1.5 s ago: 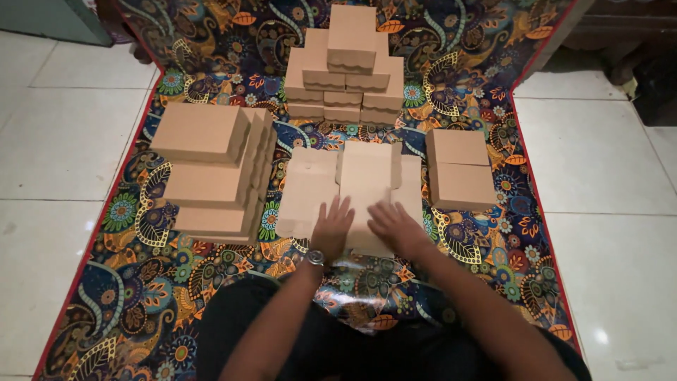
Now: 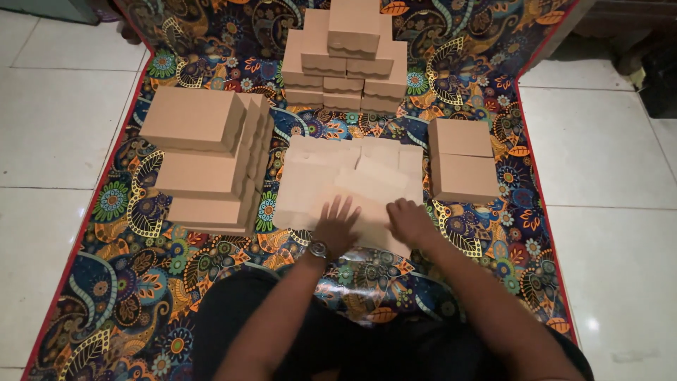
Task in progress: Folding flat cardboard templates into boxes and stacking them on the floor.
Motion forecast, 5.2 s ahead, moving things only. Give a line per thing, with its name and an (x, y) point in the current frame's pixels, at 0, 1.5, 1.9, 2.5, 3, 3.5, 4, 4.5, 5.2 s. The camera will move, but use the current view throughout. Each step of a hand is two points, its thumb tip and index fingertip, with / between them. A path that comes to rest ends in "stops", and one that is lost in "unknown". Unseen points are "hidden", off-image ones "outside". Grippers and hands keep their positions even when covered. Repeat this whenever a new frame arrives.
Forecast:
brown cardboard box template: (366, 210) (359, 229) (359, 227) (354, 226) (345, 230) (350, 229) (348, 225) (345, 227) (358, 219)
left hand: (358, 236)/(359, 207) (345, 239)/(341, 207) (348, 253)/(345, 209) (351, 250)/(343, 207) (358, 247)/(349, 214) (349, 252)/(340, 208) (347, 236)/(341, 212) (354, 260)/(343, 214) (323, 224)/(296, 217)
right hand: (387, 226)/(390, 209) (402, 235)/(401, 196) (401, 229)/(409, 183) (392, 219)/(396, 206) (357, 225)/(362, 207) (363, 241)/(354, 219) (346, 254)/(345, 222) (337, 261)/(344, 223) (399, 188)/(395, 169)

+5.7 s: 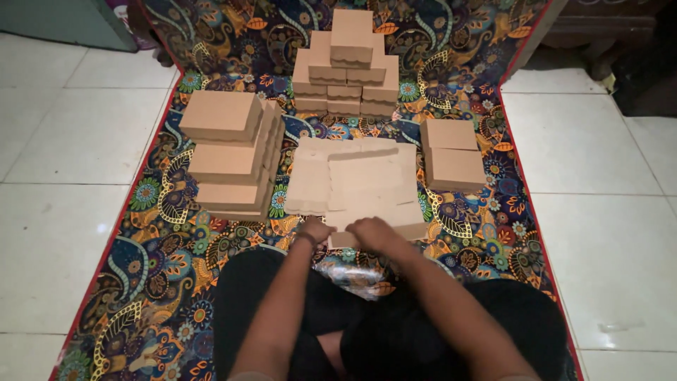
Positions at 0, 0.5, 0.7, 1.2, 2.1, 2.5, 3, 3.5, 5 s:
brown cardboard box template: (367, 198) (365, 194) (368, 192) (371, 189) (371, 190) (370, 190) (370, 195) (351, 175) (333, 173)
left hand: (334, 232)/(324, 233) (321, 206)/(317, 205) (330, 211)/(320, 209) (338, 219)/(334, 211) (343, 216)/(336, 207) (348, 212)/(339, 208) (351, 224)/(343, 218) (313, 202)/(309, 184) (351, 206)/(353, 198)
right hand: (358, 246)/(355, 234) (339, 230)/(346, 231) (347, 221)/(354, 224) (345, 225)/(344, 226) (353, 217)/(347, 219) (349, 219)/(351, 213) (344, 230)/(343, 230) (388, 198)/(402, 190) (359, 203)/(362, 206)

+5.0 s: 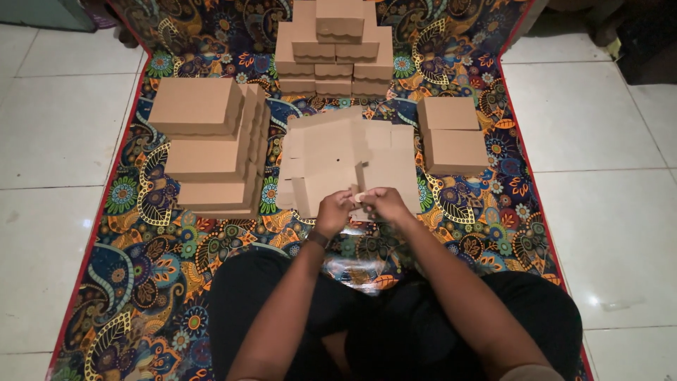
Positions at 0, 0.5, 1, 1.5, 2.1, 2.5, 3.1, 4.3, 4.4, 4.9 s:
brown cardboard box template: (330, 166) (330, 166) (330, 165) (330, 166) (328, 166) (326, 168) (330, 173) (350, 158) (377, 172) (397, 175)
left hand: (351, 202)/(353, 192) (351, 200)/(352, 192) (350, 201)/(354, 191) (353, 203)/(356, 201) (349, 202)/(355, 201) (350, 200)/(353, 199) (358, 209)/(361, 205) (367, 201)/(349, 167) (377, 208)/(366, 172) (362, 195)/(359, 172)
right hand: (360, 198)/(363, 200) (360, 197)/(363, 200) (362, 197)/(365, 202) (360, 199)/(363, 203) (361, 197)/(363, 200) (363, 198)/(360, 198) (365, 208)/(361, 207) (380, 160)/(389, 157) (390, 134)/(392, 145) (384, 154)/(388, 158)

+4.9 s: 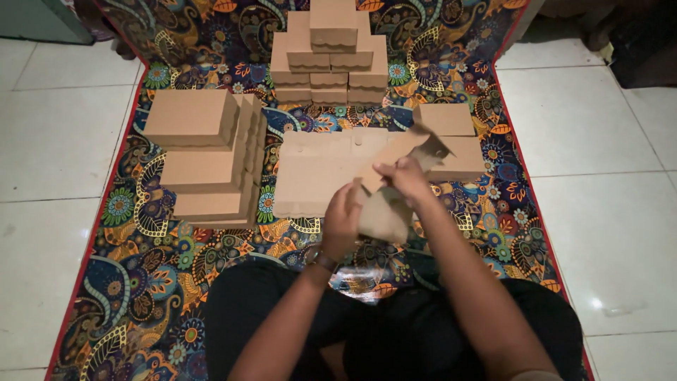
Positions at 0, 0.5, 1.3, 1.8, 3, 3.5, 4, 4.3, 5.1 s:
brown cardboard box template: (394, 185) (391, 201) (383, 196) (383, 200) (382, 198) (380, 205) (342, 198) (342, 180) (344, 176)
left hand: (359, 206)/(356, 183) (351, 206)/(348, 202) (342, 205)/(344, 212) (341, 205)/(343, 213) (351, 207)/(336, 188) (356, 211)/(344, 192) (319, 208)/(319, 206) (321, 197)/(324, 198) (330, 194)/(322, 204)
right hand: (380, 164)/(385, 168) (364, 183)/(366, 187) (353, 198)/(358, 199) (352, 199)/(355, 199) (355, 208)/(360, 196) (354, 208)/(351, 201) (360, 194)/(365, 188) (375, 181)/(380, 186) (378, 175)/(383, 172)

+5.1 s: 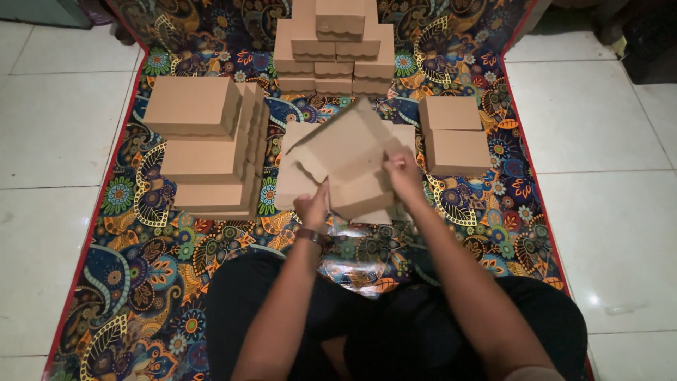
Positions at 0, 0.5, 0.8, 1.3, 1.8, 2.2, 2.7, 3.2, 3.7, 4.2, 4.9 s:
brown cardboard box template: (347, 164) (314, 183) (313, 185) (315, 192) (319, 201) (319, 201) (319, 202) (319, 201) (320, 201) (321, 204) (323, 210)
left hand: (333, 182)/(324, 192) (325, 162)/(317, 166) (318, 174)/(306, 161) (342, 188)/(336, 174) (342, 187)/(340, 177) (343, 187)/(340, 178) (344, 186)/(342, 178) (342, 185)/(341, 177) (342, 186)/(341, 178) (343, 188)/(342, 181) (334, 193)/(339, 180)
right hand: (382, 164)/(387, 161) (343, 208)/(344, 181) (360, 196)/(347, 174) (356, 182)/(358, 181) (356, 179)/(357, 184) (357, 178)/(356, 182) (358, 178)/(355, 181) (355, 178)/(355, 180) (356, 179)/(355, 180) (355, 180)/(354, 183) (353, 184)/(354, 183)

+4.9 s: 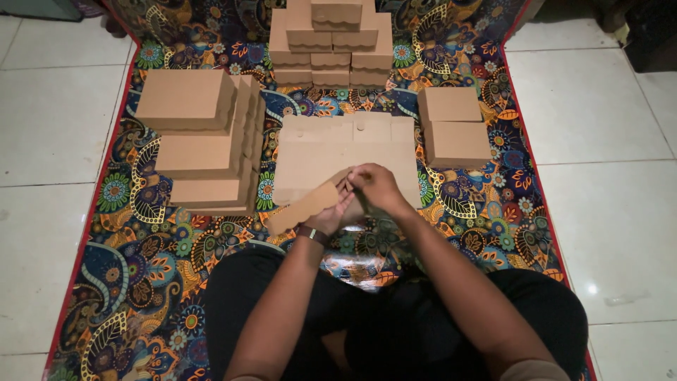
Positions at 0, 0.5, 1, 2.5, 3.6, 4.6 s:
brown cardboard box template: (320, 205) (317, 204) (320, 199) (354, 187) (356, 179) (352, 182)
left hand: (331, 188)/(336, 175) (349, 184)/(352, 179) (345, 189)/(351, 189) (316, 169)/(319, 164) (333, 160)/(333, 154) (338, 163)/(340, 163)
right hand: (350, 179)/(351, 178) (351, 190)/(349, 185) (350, 198)/(353, 199) (377, 188)/(401, 176) (358, 155)/(358, 155) (347, 166)/(349, 167)

